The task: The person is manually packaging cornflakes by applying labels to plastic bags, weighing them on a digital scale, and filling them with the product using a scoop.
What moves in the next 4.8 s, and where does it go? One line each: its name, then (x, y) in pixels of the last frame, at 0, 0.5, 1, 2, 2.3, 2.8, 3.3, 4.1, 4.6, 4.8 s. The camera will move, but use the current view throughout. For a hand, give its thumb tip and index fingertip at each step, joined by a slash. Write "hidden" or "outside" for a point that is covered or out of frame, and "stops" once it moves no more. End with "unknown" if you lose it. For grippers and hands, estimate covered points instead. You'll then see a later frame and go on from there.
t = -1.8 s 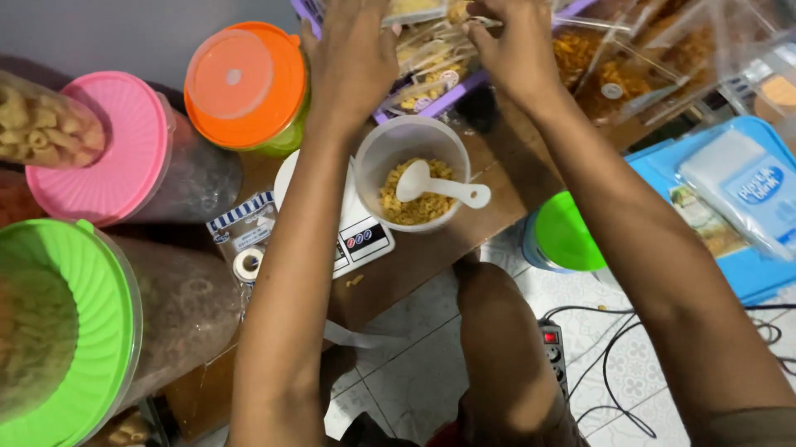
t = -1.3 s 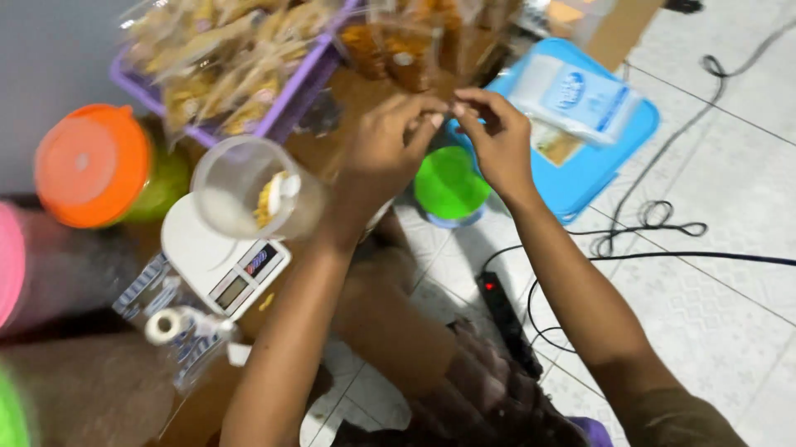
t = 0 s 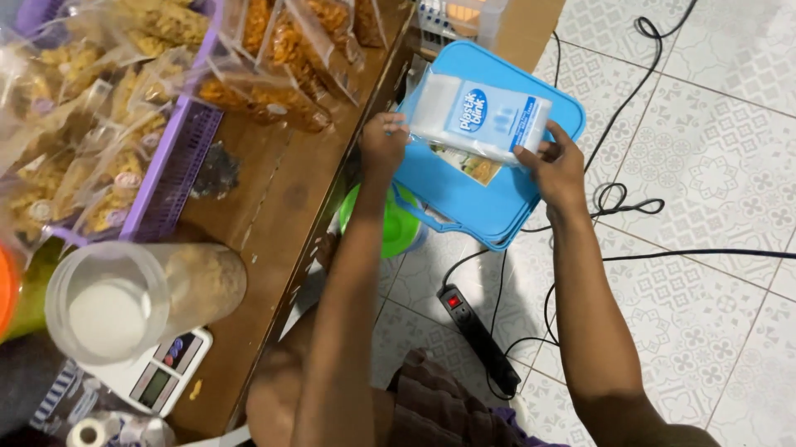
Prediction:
pack of plastic bags with blue Plastik Blink label: (475, 117) (353, 243) (70, 441) outside outside outside outside stops
roll of sticker labels with trailing backing strip: (90, 433) (90, 433) (70, 442) outside outside outside outside outside stops
left hand: (405, 129)/(403, 119) (202, 268)/(215, 257) outside outside outside outside outside outside outside outside
right hand: (512, 146)/(546, 124) (431, 272)/(443, 236) (142, 398)/(142, 366) (89, 418)/(33, 414) (93, 420)/(55, 407) (11, 436)/outside outside outside outside outside

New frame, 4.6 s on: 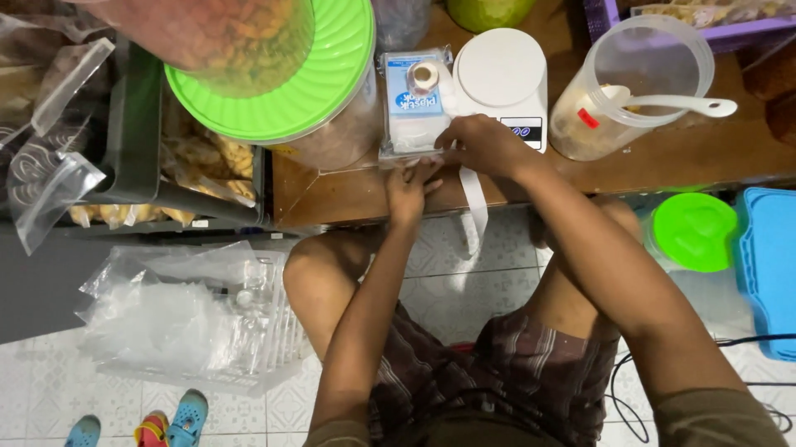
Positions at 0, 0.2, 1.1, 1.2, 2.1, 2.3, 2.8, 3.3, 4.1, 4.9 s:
left hand: (428, 157)/(425, 152) (430, 157)/(427, 157) (433, 168)/(434, 169) (431, 168)/(433, 171) (435, 163)/(439, 166) (436, 165)/(439, 169) (430, 148)/(438, 149) (418, 153)/(437, 167) (421, 164)/(434, 171) (428, 158)/(426, 150)
right hand: (445, 157)/(443, 149) (444, 158)/(439, 152) (440, 170)/(437, 171) (437, 169)/(433, 166) (439, 157)/(436, 151) (435, 150)/(436, 149) (432, 136)/(439, 144) (430, 145)/(443, 151) (432, 116)/(440, 121) (444, 179)/(444, 167)

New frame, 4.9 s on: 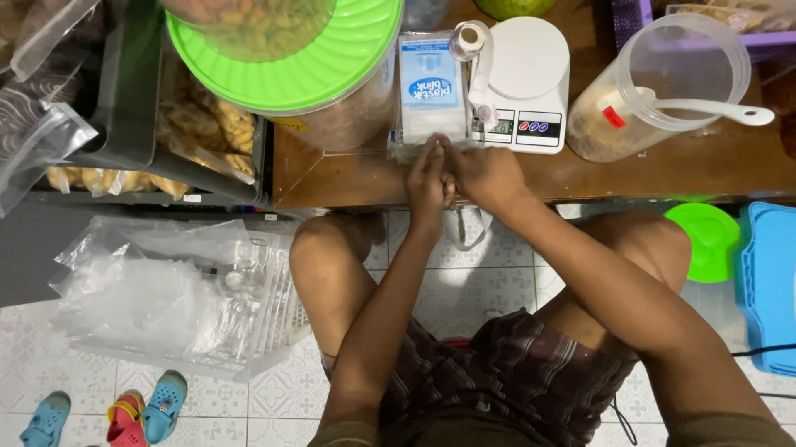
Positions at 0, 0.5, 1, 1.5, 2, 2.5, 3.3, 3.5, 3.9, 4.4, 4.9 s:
single empty clear plastic bag: hidden hidden hidden hidden (415, 182) (411, 187) (417, 185) (417, 183) (412, 181) (399, 179) (399, 179)
left hand: (439, 149)/(437, 140) (436, 151)/(420, 139) (431, 159)/(421, 146) (442, 169)/(432, 159) (408, 217)/(382, 182) (397, 232)/(376, 202) (382, 229)/(362, 231) (378, 207)/(356, 170) (374, 225)/(350, 185) (368, 194)/(351, 203) (338, 168)/(331, 149)
right hand: (454, 172)/(454, 160) (438, 176)/(449, 166) (441, 175)/(452, 115) (432, 176)/(450, 162) (437, 173)/(451, 117) (440, 175)/(448, 116) (451, 171)/(453, 167) (457, 173)/(456, 166) (438, 175)/(453, 165) (441, 182)/(453, 149) (433, 170)/(442, 125)

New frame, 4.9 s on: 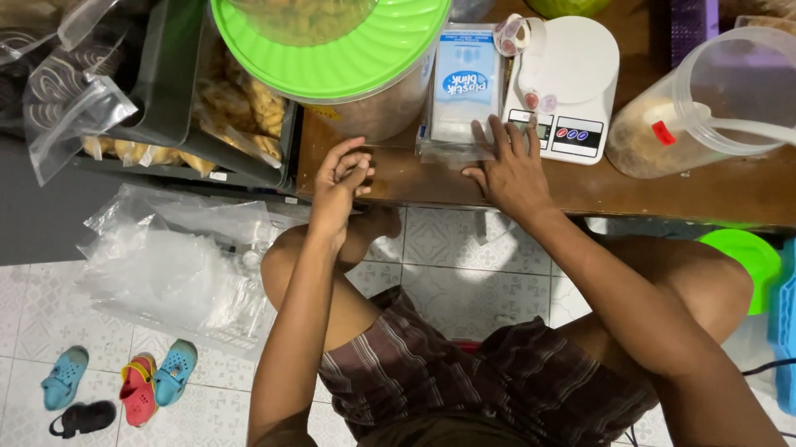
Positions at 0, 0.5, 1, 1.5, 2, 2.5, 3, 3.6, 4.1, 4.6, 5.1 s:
single empty clear plastic bag: (423, 176) (423, 176) (423, 176) (423, 176) (443, 174) (501, 169) (618, 54) outside outside (540, 27) outside
left hand: (366, 161)/(361, 141) (381, 127)/(314, 113) (396, 164)/(377, 143) (400, 233)/(383, 192) (420, 170)/(419, 149) (474, 77)/(490, 71) (421, 57)/(479, 55) (555, 99)/(562, 104) (528, 92)/(531, 89) (536, 80)/(531, 78) (525, 61)/(522, 48)
right hand: (462, 171)/(476, 126) (463, 171)/(473, 126) (463, 169)/(472, 134) (474, 157)/(475, 143) (477, 166)/(481, 162) (554, 140)/(547, 138) (646, 69)/(636, 68) (556, 108)/(560, 89) (538, 114)/(553, 89) (541, 94)/(546, 74) (559, 64)/(560, 48)

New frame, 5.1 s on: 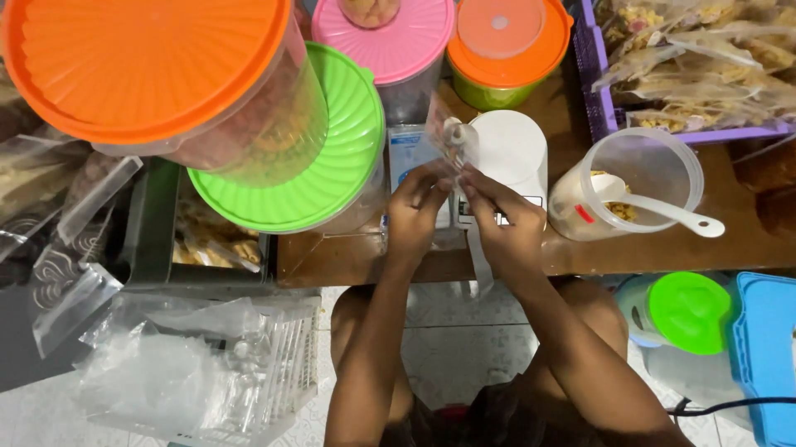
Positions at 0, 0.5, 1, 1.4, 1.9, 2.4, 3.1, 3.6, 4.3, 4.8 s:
single empty clear plastic bag: (450, 137) (452, 136) (475, 142) (520, 142) (532, 143) (515, 156) (521, 154) (532, 170) (530, 173) (511, 168)
left hand: (448, 176)/(445, 165) (442, 183)/(451, 177) (458, 197)/(466, 190) (433, 181)/(441, 178) (448, 184)/(456, 181) (444, 205)/(456, 181) (466, 194)/(471, 173) (472, 194)/(479, 175) (487, 206)/(488, 185) (481, 198)/(486, 181)
right hand: (471, 185)/(469, 173) (459, 196)/(462, 186) (475, 217)/(478, 211) (548, 172)/(606, 148) (579, 169)/(635, 152) (549, 172)/(595, 141) (478, 208)/(483, 172) (485, 203)/(488, 178) (493, 197)/(490, 179) (484, 200)/(486, 176)

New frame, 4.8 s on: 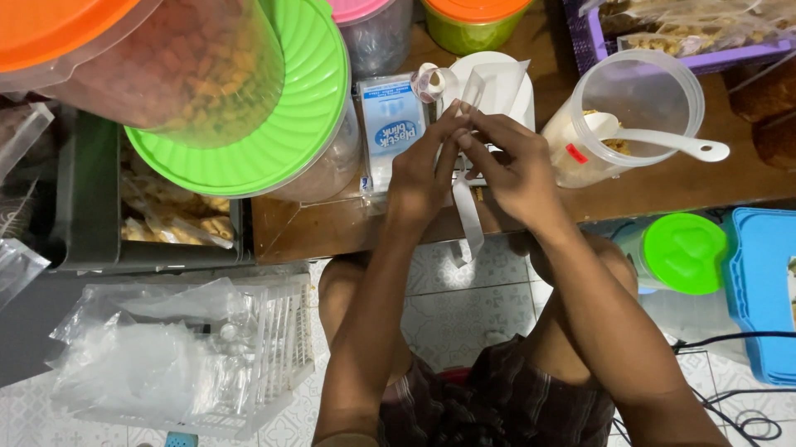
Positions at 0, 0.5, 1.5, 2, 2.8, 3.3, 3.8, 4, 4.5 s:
single empty clear plastic bag: (491, 97) (485, 100) (487, 97) (480, 101) (466, 106) (466, 108) (437, 176) (426, 199) (307, 255)
left hand: (460, 136)/(464, 114) (458, 136)/(459, 123) (469, 136)/(463, 135) (435, 128)/(441, 129) (403, 110)/(404, 99) (396, 109)/(412, 103) (399, 132)/(411, 132) (384, 178)/(396, 166) (272, 257)/(258, 233)
right hand: (463, 136)/(463, 108) (469, 131)/(460, 124) (482, 139)/(486, 161) (490, 139)/(499, 166) (502, 123)/(491, 138) (507, 121)/(491, 130) (457, 153)/(463, 131) (444, 167)/(438, 153) (383, 223)/(371, 197)

